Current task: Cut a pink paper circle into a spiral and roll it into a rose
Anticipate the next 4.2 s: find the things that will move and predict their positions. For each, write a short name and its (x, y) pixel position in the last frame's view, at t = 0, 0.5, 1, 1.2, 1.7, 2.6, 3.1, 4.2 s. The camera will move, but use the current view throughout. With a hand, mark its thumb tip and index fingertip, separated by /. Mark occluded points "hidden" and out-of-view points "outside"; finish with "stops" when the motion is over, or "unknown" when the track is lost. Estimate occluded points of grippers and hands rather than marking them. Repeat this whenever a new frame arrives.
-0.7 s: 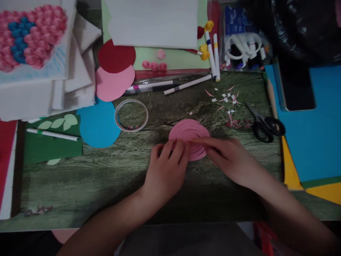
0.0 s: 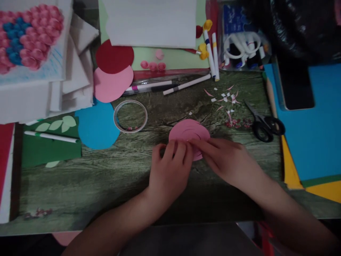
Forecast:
right hand: (206, 152)/(192, 142) (202, 149)/(192, 142) (206, 143)/(196, 132) (198, 140)/(195, 132) (195, 136)/(196, 120) (194, 138)/(194, 120) (194, 138)/(193, 120) (193, 123)/(193, 124)

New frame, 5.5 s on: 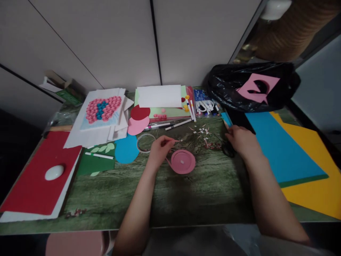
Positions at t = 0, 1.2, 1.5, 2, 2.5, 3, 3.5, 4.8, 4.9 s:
pointed wooden stick tool: (227, 127) (206, 135) (205, 136) (204, 136) (201, 136) (202, 136) (204, 135) stops
left hand: (175, 142)/(176, 143) (189, 157)/(184, 156) (191, 158)/(184, 157) (191, 156)/(187, 155) (193, 157)/(188, 155) (194, 164)/(191, 155) (192, 160)/(191, 154) stops
right hand: (225, 134)/(227, 131) (202, 144)/(200, 141) (200, 145)/(199, 142) (200, 144)/(198, 142) (198, 145)/(196, 142) (197, 144)/(197, 142) (198, 145)/(198, 142) (193, 148)/(199, 145) (193, 148)/(199, 145)

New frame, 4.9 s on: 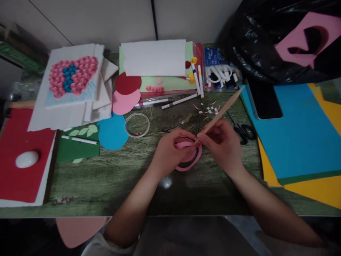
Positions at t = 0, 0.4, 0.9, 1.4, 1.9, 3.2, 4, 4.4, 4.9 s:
pointed wooden stick tool: (220, 115) (229, 114) (233, 115) (230, 114) (230, 115) (225, 114) (226, 113) (231, 110) (228, 108)
left hand: (194, 149)/(194, 139) (194, 148)/(196, 140) (194, 147)/(197, 140) (191, 146)/(198, 139) (193, 147)/(198, 140) (197, 147)/(199, 140) (195, 146)/(196, 132) (193, 150)/(193, 128) (193, 147)/(196, 139)
right hand: (198, 135)/(208, 132) (198, 137)/(210, 133) (201, 138)/(205, 130) (200, 136)/(209, 132) (200, 135)/(208, 132) (200, 136)/(204, 135) (197, 141)/(198, 136) stops

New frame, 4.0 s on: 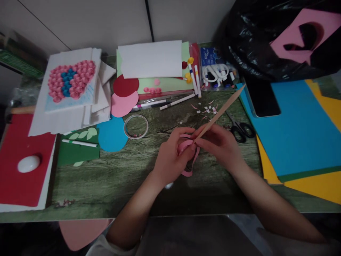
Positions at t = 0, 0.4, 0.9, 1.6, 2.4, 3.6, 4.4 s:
pointed wooden stick tool: (221, 112) (226, 110) (223, 108) (220, 109) (228, 116) (229, 108) (225, 116)
left hand: (193, 146)/(194, 132) (191, 150)/(191, 128) (191, 147)/(194, 139) (193, 148)/(193, 141) (192, 145)/(193, 143) (189, 141)/(191, 143) (193, 147)/(195, 149)
right hand: (195, 141)/(195, 136) (194, 140)/(196, 134) (195, 140)/(196, 136) (193, 141)/(196, 139) (200, 136)/(202, 133) (230, 120)/(236, 116) (194, 148)/(189, 144)

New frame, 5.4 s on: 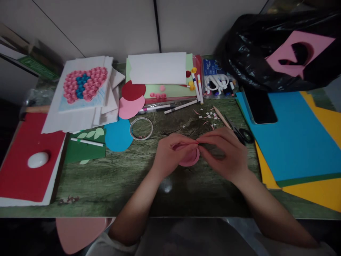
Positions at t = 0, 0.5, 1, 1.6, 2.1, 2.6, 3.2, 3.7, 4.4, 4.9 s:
pink spiral-cut paper circle: (189, 154) (190, 154) (191, 156) (191, 155) (188, 152) (189, 147) (188, 154) stops
left hand: (197, 146)/(197, 144) (198, 145)/(204, 143) (199, 149)/(207, 145) (201, 155)/(208, 143) (201, 152)/(201, 140) (202, 157)/(202, 143) (197, 150)/(196, 137) (194, 145)/(195, 135) (198, 150)/(194, 133) (195, 148)/(189, 131)
right hand: (200, 147)/(197, 142) (201, 145)/(200, 140) (201, 145)/(199, 140) (204, 144)/(200, 144) (196, 146)/(201, 148) (196, 148)/(201, 152) (195, 147)/(190, 145) (195, 148)/(201, 149) (196, 146)/(194, 147) (195, 146)/(187, 143)

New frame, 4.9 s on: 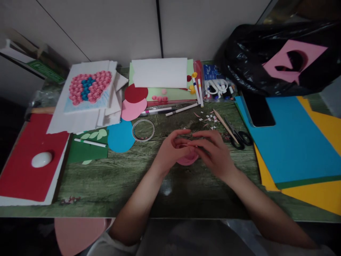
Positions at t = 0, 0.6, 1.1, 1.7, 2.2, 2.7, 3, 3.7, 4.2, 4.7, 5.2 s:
left hand: (195, 149)/(190, 133) (201, 155)/(197, 137) (202, 156)/(199, 139) (196, 152)/(193, 136) (195, 150)/(193, 136) (203, 157)/(200, 140) (199, 151)/(193, 136) (200, 155)/(196, 138) (204, 157)/(199, 140) (196, 151)/(194, 136) (198, 151)/(195, 136)
right hand: (195, 147)/(188, 144) (197, 146)/(196, 147) (198, 149)/(200, 151) (194, 148)/(193, 147) (195, 146)/(190, 144) (193, 149)/(199, 152) (195, 147)/(195, 147) (196, 147)/(192, 148) (196, 149)/(201, 152) (195, 148)/(194, 147) (195, 147)/(192, 147)

